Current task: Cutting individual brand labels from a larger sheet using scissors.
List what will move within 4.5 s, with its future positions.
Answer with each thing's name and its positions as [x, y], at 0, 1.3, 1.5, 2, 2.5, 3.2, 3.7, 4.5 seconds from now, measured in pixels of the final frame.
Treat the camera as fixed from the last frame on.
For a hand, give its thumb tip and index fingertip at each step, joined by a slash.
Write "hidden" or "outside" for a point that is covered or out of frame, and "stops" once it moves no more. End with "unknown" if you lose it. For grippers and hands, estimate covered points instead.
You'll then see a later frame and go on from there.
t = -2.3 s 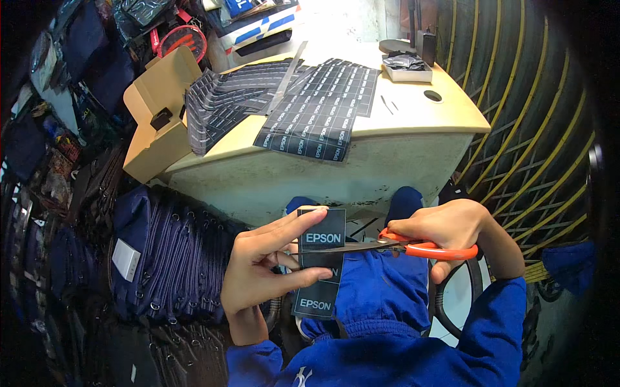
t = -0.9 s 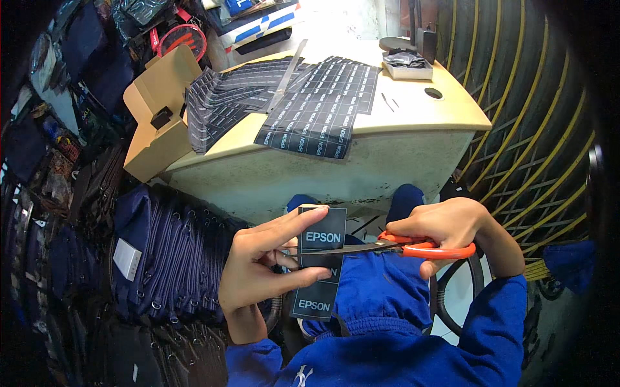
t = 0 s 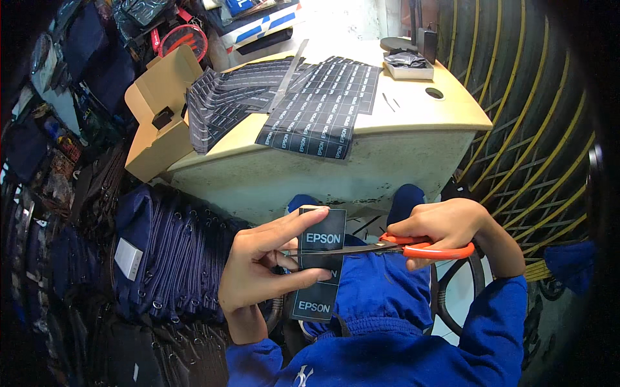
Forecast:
orange-handled scissors: [397, 247] [393, 247] [393, 247] [393, 246] [393, 246] [408, 202] [386, 164] [409, 63]
black EPSON label: [323, 230] [320, 230] [321, 230] [321, 229] [321, 228] [315, 202] [350, 209] [391, 79]
black EPSON label: [320, 270] [318, 269] [319, 269] [318, 268] [318, 267] [321, 259] [348, 259] [328, 230]
black EPSON label: [314, 303] [313, 303] [313, 303] [313, 302] [313, 302] [315, 294] [339, 292] [328, 261]
left hand: [319, 274]/[321, 211] [319, 275]/[319, 208] [321, 276]/[320, 210] [319, 275]/[319, 209] [321, 274]/[318, 208] [326, 266]/[307, 185] [348, 266]/[345, 196] [329, 237]/[311, 210]
right hand: [403, 269]/[410, 251] [401, 269]/[413, 251] [402, 271]/[414, 250] [401, 270]/[413, 253] [401, 269]/[415, 252] [406, 246]/[414, 229] [364, 212]/[380, 199] [401, 82]/[406, 82]

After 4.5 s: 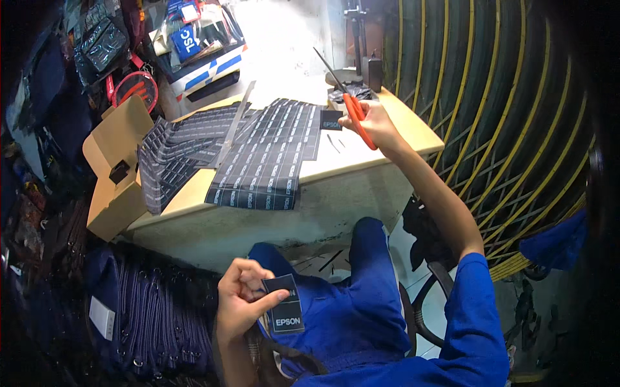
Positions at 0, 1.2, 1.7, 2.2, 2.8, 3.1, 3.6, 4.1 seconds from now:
orange-handled scissors: [349, 101] [321, 195] [333, 207] [372, 262] [362, 299] [357, 301] stops
black EPSON label: [281, 288] [286, 225] [272, 234] [251, 263] [275, 296] stops
black EPSON label: [287, 317] [298, 254] [285, 266] [266, 300] [278, 334] stops
left hand: [283, 295]/[261, 272] [299, 258]/[280, 219] [291, 274]/[273, 230] [273, 306]/[251, 255] [284, 342]/[272, 290] [283, 346]/[275, 295] [279, 347]/[266, 292] [280, 345]/[269, 293]
right hand: [341, 123]/[347, 121] [302, 234]/[308, 219] [326, 250]/[334, 226] [394, 297]/[368, 267] [401, 336]/[361, 298] [395, 336]/[359, 300] stops

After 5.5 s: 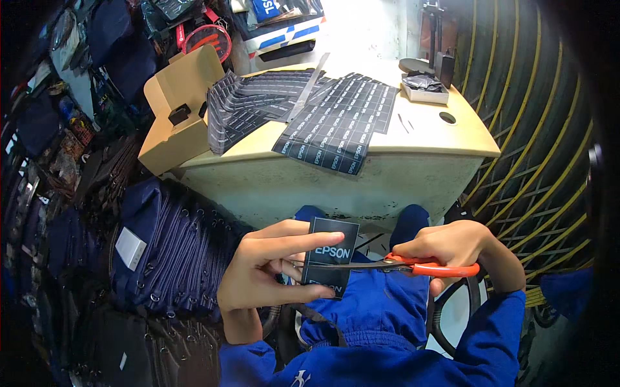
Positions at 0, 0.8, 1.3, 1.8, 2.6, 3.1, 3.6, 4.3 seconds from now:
orange-handled scissors: [399, 265] [400, 262] [400, 261] [400, 260] [398, 250] [402, 203] [384, 167] [438, 75]
black EPSON label: [332, 242] [332, 239] [334, 239] [335, 236] [328, 225] [314, 189] [346, 173] hidden
black EPSON label: [325, 281] [325, 277] [326, 278] [328, 276] [324, 270] [323, 236] [356, 209] [343, 173]
left hand: [325, 295]/[335, 233] [327, 294]/[337, 231] [327, 294]/[338, 230] [330, 294]/[341, 226] [326, 284]/[329, 218] [328, 248]/[314, 182] [357, 223]/[345, 168] [342, 184]/[343, 169]
right hand: [429, 301]/[415, 271] [408, 288]/[415, 269] [409, 287]/[418, 266] [412, 288]/[420, 266] [407, 275]/[422, 257] [394, 240]/[399, 224] [366, 200]/[374, 191] [429, 75]/[436, 81]

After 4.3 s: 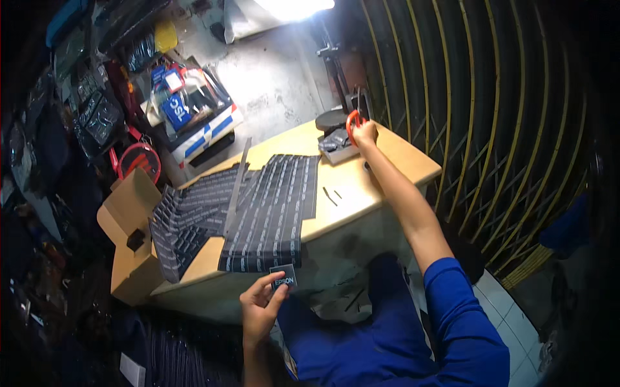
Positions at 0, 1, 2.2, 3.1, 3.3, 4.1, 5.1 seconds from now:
orange-handled scissors: [355, 120] [378, 128] [376, 132] [376, 130] [376, 130] [377, 126] [329, 178]
black EPSON label sheet: [289, 186] [289, 186] [289, 186] [289, 186] [289, 186] [296, 194] [311, 186]
left hand: [286, 288]/[282, 272] [353, 162]/[339, 133] [314, 184]/[299, 171] unknown
right hand: [346, 125]/[355, 126] [373, 127]/[376, 137] [374, 135]/[375, 136] [372, 134]/[374, 136] [372, 132]/[374, 135] [374, 132]/[375, 137] [334, 192]/[332, 173]

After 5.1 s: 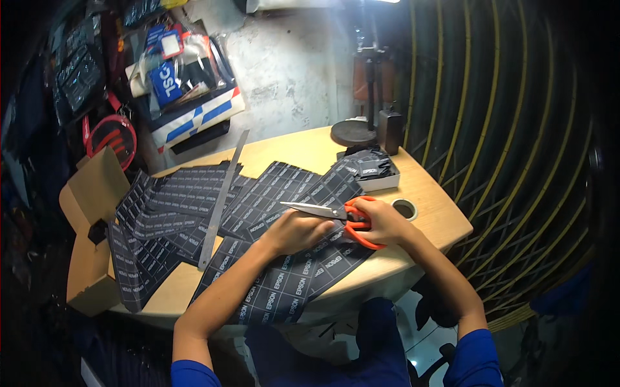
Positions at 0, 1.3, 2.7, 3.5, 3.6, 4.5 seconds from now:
orange-handled scissors: [344, 215] [345, 197] [375, 325] outside outside outside
black EPSON label sheet: [262, 279] [250, 256] [286, 327] [293, 357] [294, 356] [249, 368]
left hand: [330, 226]/[328, 223] [280, 319]/[265, 281] [257, 386]/[265, 381] outside/[253, 373] outside/[256, 369] outside
right hand: [348, 235]/[349, 208] [343, 214]/[347, 192] [342, 339]/[357, 340] outside outside outside

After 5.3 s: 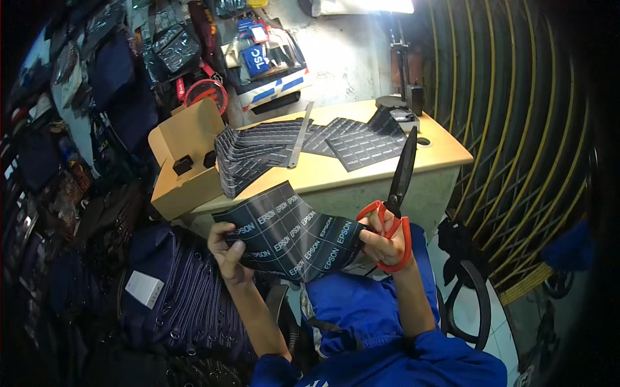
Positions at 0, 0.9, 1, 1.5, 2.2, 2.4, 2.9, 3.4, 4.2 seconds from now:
orange-handled scissors: [393, 208] [416, 206] [419, 203] [437, 206] [436, 197] [430, 192] [391, 215] [386, 217] [374, 216]
black EPSON label sheet: [291, 236] [372, 276] [372, 273] [381, 274] [357, 241] [339, 232] [340, 260] [340, 255] [305, 245]
left hand: [239, 247]/[231, 225] [287, 268]/[265, 206] [294, 272]/[282, 214] [361, 271]/[359, 230] [332, 243]/[327, 211] [310, 230]/[302, 208] [324, 246]/[319, 220] [328, 250]/[319, 227] [263, 232]/[249, 214]
right hand: [364, 234]/[380, 229] [383, 223]/[395, 227] [386, 220]/[398, 219] [406, 224]/[416, 222] [404, 211]/[415, 215] [402, 203]/[412, 212] [366, 232]/[379, 227] [362, 230]/[371, 218] [360, 236]/[371, 226]

